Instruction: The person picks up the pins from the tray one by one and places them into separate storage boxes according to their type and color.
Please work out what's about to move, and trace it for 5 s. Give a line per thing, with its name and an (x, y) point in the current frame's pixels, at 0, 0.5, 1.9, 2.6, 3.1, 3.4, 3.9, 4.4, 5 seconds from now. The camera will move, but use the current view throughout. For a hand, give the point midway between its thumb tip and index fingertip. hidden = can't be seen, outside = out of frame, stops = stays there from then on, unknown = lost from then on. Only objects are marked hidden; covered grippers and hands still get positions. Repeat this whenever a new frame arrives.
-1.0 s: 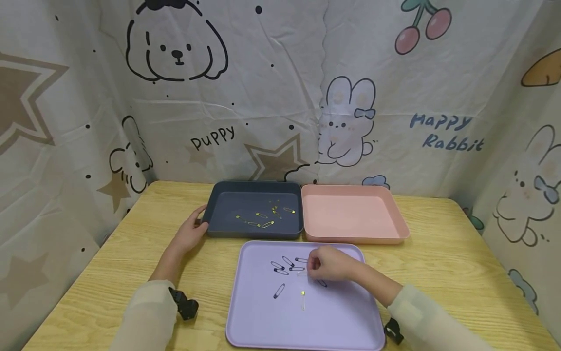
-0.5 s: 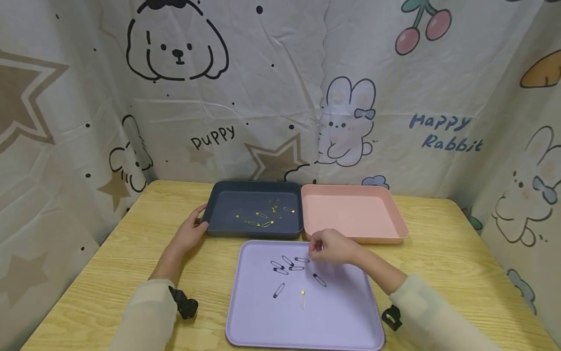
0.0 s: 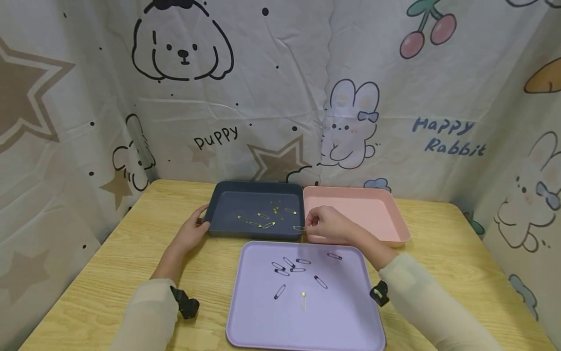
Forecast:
gold safety pin: (299, 228) (287, 211) (256, 195) (262, 204) stops
right hand: (308, 228) (295, 213) (263, 198) (265, 202) (267, 201) (270, 203) (274, 211) (278, 229) (297, 272)

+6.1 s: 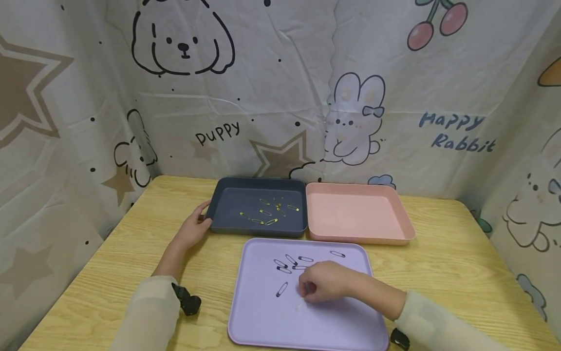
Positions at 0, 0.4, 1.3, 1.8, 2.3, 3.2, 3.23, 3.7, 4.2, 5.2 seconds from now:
gold safety pin: (301, 303) (303, 295) (286, 218) (270, 209) (260, 210) (251, 215) stops
right hand: (306, 293) (305, 284) (293, 220) (275, 208) (266, 206) (256, 207) (257, 206) (284, 191) (325, 184) (401, 209)

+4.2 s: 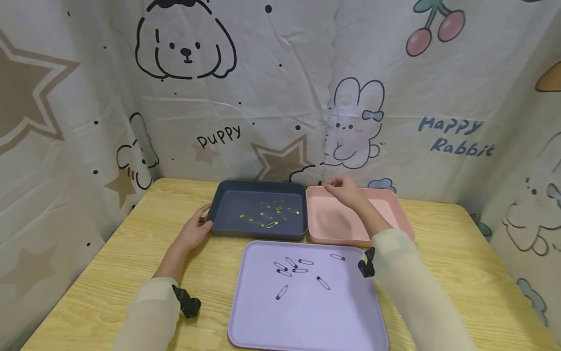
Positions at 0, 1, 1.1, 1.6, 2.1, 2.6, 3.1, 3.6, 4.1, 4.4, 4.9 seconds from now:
black safety pin: (281, 292) (281, 292) (281, 292) (281, 292) (281, 292) (281, 292) (281, 292) (281, 292) (283, 292) (285, 285) (300, 248)
left hand: (212, 210) (212, 211) (212, 211) (213, 210) (209, 210) (237, 224) (275, 264) (281, 292) (276, 288) (277, 282) (292, 250)
right hand: (325, 187) (401, 212) (400, 213) (400, 218) stops

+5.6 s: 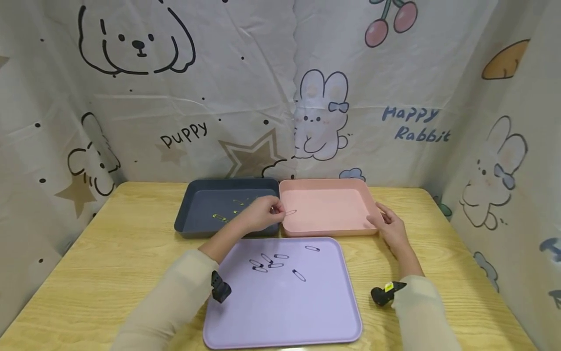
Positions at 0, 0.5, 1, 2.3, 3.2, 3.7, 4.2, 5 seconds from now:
black safety pin: (290, 213) (297, 201) (305, 199) (315, 198) (303, 201) (295, 203) stops
left hand: (282, 214) (289, 205) (296, 203) (307, 202) (302, 195) (289, 205) (282, 217) (257, 253)

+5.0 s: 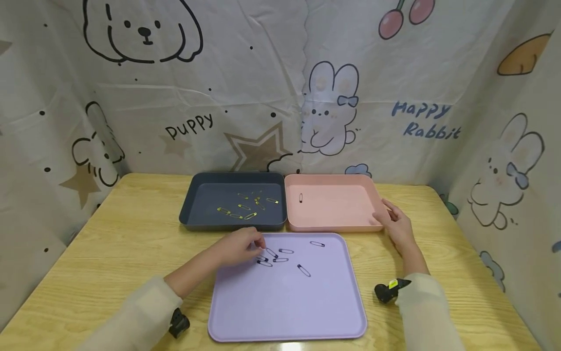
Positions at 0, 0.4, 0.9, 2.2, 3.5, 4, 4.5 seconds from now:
black safety pin: (262, 258) (262, 258) (261, 257) (278, 223) (298, 202) (306, 195) (314, 194)
left hand: (262, 248) (258, 253) (254, 254) (270, 223) (291, 203) (298, 199) (306, 199)

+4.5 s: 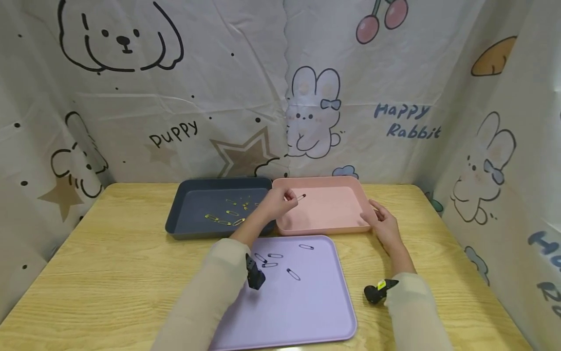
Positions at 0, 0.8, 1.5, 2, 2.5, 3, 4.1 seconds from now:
black safety pin: (301, 197) (306, 196) (303, 194) (298, 209) stops
left hand: (294, 202) (299, 200) (296, 199) (295, 196) (297, 194) (297, 198) (274, 228)

